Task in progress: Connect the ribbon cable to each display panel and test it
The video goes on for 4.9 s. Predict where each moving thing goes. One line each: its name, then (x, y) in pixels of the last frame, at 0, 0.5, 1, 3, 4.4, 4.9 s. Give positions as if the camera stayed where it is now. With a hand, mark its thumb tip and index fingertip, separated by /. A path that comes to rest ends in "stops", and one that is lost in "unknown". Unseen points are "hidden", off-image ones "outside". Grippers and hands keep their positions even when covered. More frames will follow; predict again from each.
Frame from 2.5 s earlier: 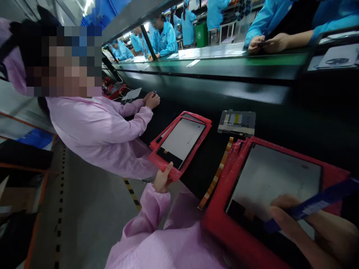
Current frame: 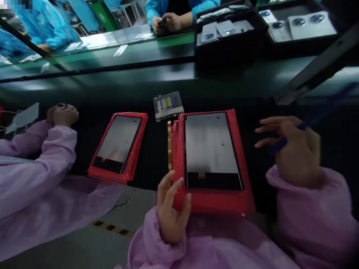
blue pen: (311, 120) (253, 219) (280, 188) (231, 210) (241, 132) (241, 132)
gold ribbon cable: (169, 148) (169, 148) (169, 148) (169, 148) (176, 139) (185, 129)
left hand: (185, 193)/(183, 179) (224, 236)/(214, 236) (204, 221)/(197, 217) unknown
right hand: (283, 124)/(262, 128) (217, 214)/(224, 230) (245, 171)/(243, 168) (206, 235)/(208, 217) (199, 154)/(190, 160) (189, 146)/(192, 151)

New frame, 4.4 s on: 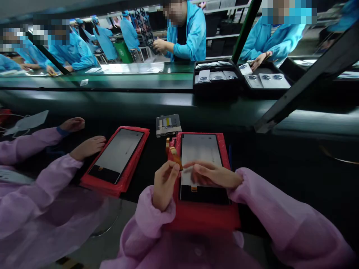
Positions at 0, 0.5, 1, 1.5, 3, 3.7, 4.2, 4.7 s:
gold ribbon cable: (173, 153) (181, 145) (178, 119) (182, 154) (182, 161) stops
left hand: (179, 165)/(180, 174) (178, 168)/(180, 171) (180, 161)/(178, 148) (177, 165)/(173, 153) (193, 204)/(192, 198) stops
right hand: (192, 165)/(184, 172) (185, 157)/(187, 162) (187, 125)/(187, 130) (189, 171)/(191, 175) (194, 185)/(199, 182) (194, 185)/(201, 182) (195, 185)/(202, 182) (194, 186)/(195, 189)

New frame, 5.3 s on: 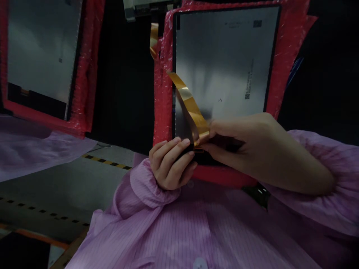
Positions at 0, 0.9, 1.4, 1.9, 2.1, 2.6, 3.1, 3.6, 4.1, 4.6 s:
display panel with silver back: (223, 82) (223, 82) (223, 82) (223, 82) (223, 82) (221, 103) (220, 110) (227, 113) (234, 116) hidden
left hand: (193, 161)/(194, 154) (191, 156)/(199, 156) (190, 156)/(199, 155) (191, 162)/(198, 151) (188, 164)/(185, 147) (170, 148)/(167, 126) (169, 145)/(170, 128) (171, 151)/(174, 132) (170, 149)/(174, 131) (170, 149)/(179, 134)
right hand: (204, 145)/(206, 152) (206, 142)/(218, 154) (204, 144)/(220, 156) (207, 140)/(201, 137) (237, 116)/(229, 100) (244, 143)/(258, 117) (254, 137)/(263, 117) (275, 146)/(290, 121) (325, 131)/(344, 85) unknown

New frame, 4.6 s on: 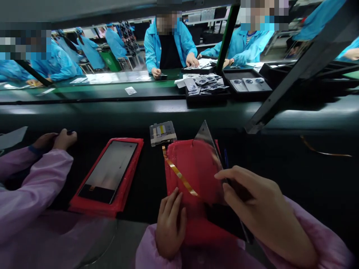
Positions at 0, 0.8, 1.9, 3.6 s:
display panel with silver back: (220, 176) (211, 175) (212, 179) (185, 157)
left hand: (180, 208)/(183, 194) (153, 139)/(153, 135) (152, 140)/(154, 133) (155, 154)/(178, 146)
right hand: (225, 183)/(215, 182) (216, 182)/(202, 177) (218, 183)/(202, 173) (211, 181)/(212, 148)

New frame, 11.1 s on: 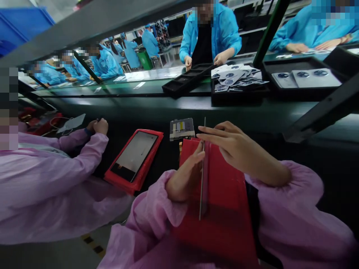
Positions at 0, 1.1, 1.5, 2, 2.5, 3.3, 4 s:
display panel with silver back: (204, 170) (214, 175) (211, 177) (210, 171) (241, 176) (215, 172) (215, 172)
gold ribbon cable: (181, 148) (181, 148) (181, 148) (181, 148) (181, 148) (181, 148) (195, 165)
left hand: (202, 151)/(207, 138) (170, 134)/(173, 130) (170, 135)/(174, 131) (160, 148)/(163, 145) (190, 204)/(192, 183) (193, 188)/(194, 170) (195, 189)/(194, 169)
right hand: (218, 142)/(195, 136) (227, 142)/(204, 136) (226, 142)/(203, 136) (220, 144)/(203, 136) (241, 151)/(238, 147) (209, 197)/(206, 197) (208, 196)/(204, 195)

